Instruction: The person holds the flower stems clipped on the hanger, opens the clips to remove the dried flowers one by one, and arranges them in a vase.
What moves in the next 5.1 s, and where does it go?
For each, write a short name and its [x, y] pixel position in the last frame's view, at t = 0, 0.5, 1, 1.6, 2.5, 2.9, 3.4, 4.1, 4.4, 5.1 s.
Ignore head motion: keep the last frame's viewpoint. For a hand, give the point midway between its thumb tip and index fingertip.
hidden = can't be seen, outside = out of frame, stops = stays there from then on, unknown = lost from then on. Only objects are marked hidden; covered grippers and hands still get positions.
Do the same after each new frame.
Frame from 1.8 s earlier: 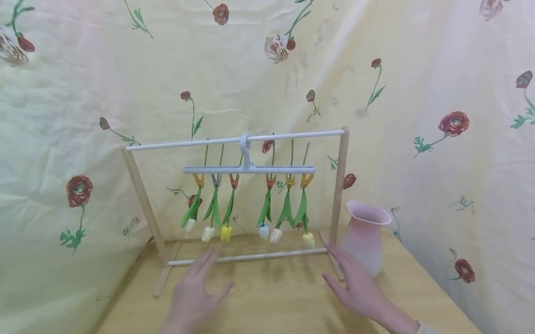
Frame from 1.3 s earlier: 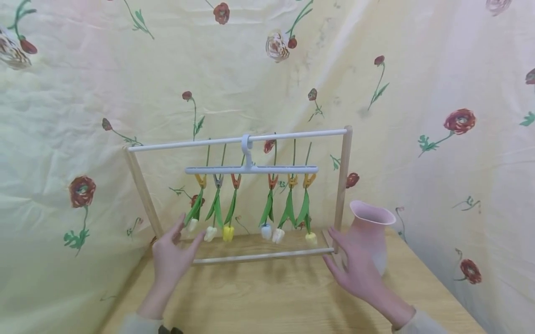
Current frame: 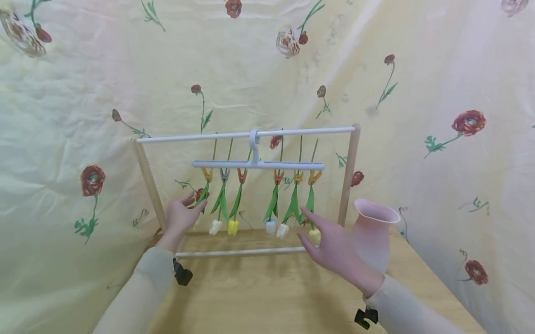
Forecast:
white tulip with green leaves: [205, 194] [204, 194] [205, 194] [207, 198] [211, 200] [211, 203] [209, 207] [208, 208] [206, 210] [194, 259]
left hand: [208, 194] [213, 195] [213, 197] [217, 205] [221, 208] [220, 207] [221, 209] [218, 212] [216, 214] [202, 270]
right hand: [308, 219] [280, 206] [260, 198] [238, 194] [225, 185] [219, 185] [214, 184] stops

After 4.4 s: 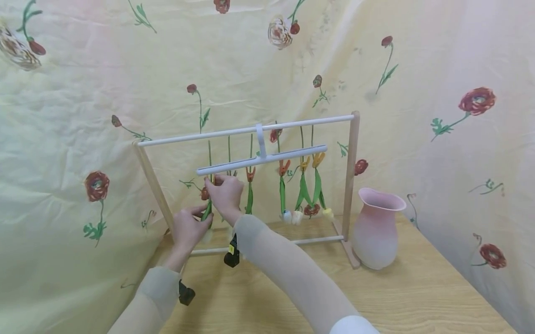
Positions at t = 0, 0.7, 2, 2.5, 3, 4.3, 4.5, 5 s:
white tulip with green leaves: [208, 208] [199, 255] [242, 284] [248, 283] [252, 280] [252, 279] stops
left hand: [218, 211] [208, 266] [253, 287] [257, 286] [257, 284] [252, 281] stops
right hand: [215, 180] [214, 182] [217, 184] [222, 179] [231, 178] [262, 229] [266, 239] [272, 257]

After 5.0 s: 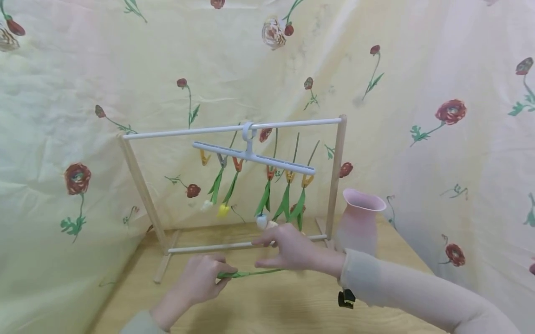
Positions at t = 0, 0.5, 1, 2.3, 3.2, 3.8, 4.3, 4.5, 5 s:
white tulip with green leaves: [242, 274] [241, 273] [243, 274] [244, 269] [257, 249] [272, 205] [302, 170] [314, 160] [342, 142]
left hand: [242, 276] [242, 276] [243, 276] [244, 272] [229, 259] [226, 244] [216, 230] [214, 226] [213, 217]
right hand: [262, 254] [263, 266] [262, 271] [266, 269] [279, 250] [295, 212] [319, 180] [329, 170] [351, 154]

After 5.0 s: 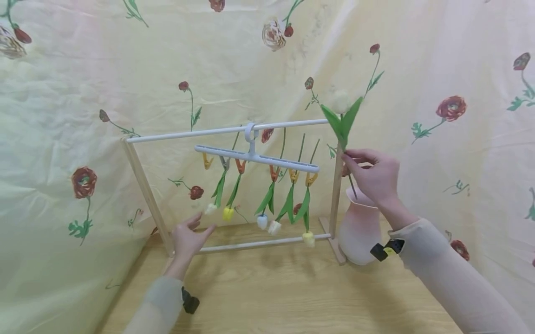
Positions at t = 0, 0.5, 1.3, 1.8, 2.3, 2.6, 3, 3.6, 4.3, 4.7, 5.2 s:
white tulip with green leaves: [343, 141] [369, 138] [366, 148] [363, 158] [362, 164] [362, 168] [361, 171] [358, 173] [355, 192] stops
left hand: [217, 218] [216, 205] [225, 200] [225, 201] [228, 202] [228, 204] [228, 205] [228, 206] [227, 208] [225, 210] [226, 213]
right hand: [352, 153] [374, 147] [373, 156] [371, 166] [370, 174] [371, 179] [372, 186] [372, 191] [374, 180] [346, 174] [287, 186]

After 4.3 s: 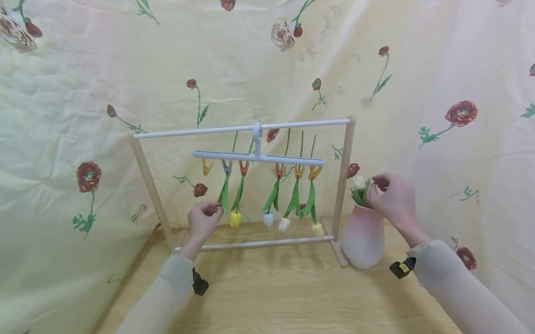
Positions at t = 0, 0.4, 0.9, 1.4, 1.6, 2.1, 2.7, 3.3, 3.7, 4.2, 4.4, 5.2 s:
white tulip with green leaves: [225, 190] [224, 192] [223, 194] [225, 196] [225, 196] [225, 198] [226, 200] [228, 200] [228, 201] [229, 202] [227, 203] [218, 235]
left hand: [230, 207] [229, 209] [230, 212] [231, 216] [232, 216] [232, 216] [233, 219] [235, 221] [235, 222] [236, 224] [233, 227] [221, 262]
right hand: [381, 183] [353, 177] [292, 187] [252, 188] [245, 187] [239, 181] [234, 182] [235, 176] stops

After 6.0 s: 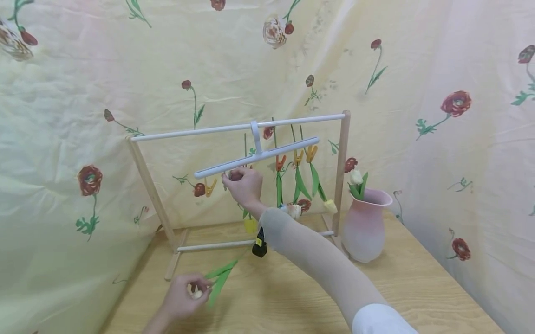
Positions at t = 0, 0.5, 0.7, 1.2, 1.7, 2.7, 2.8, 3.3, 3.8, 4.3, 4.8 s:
white tulip with green leaves: [230, 267] [253, 267] [256, 264] [257, 255] [257, 247] [259, 242] [258, 242] [259, 243] [261, 243] [266, 241] [272, 231]
left hand: [219, 290] [238, 275] [244, 268] [247, 258] [244, 251] [246, 247] [246, 247] [247, 249] [247, 250] [248, 243] [233, 225]
right hand: [233, 176] [234, 177] [235, 177] [238, 177] [253, 216] [277, 247] [276, 245] [276, 246] [279, 246] [283, 243] [288, 234]

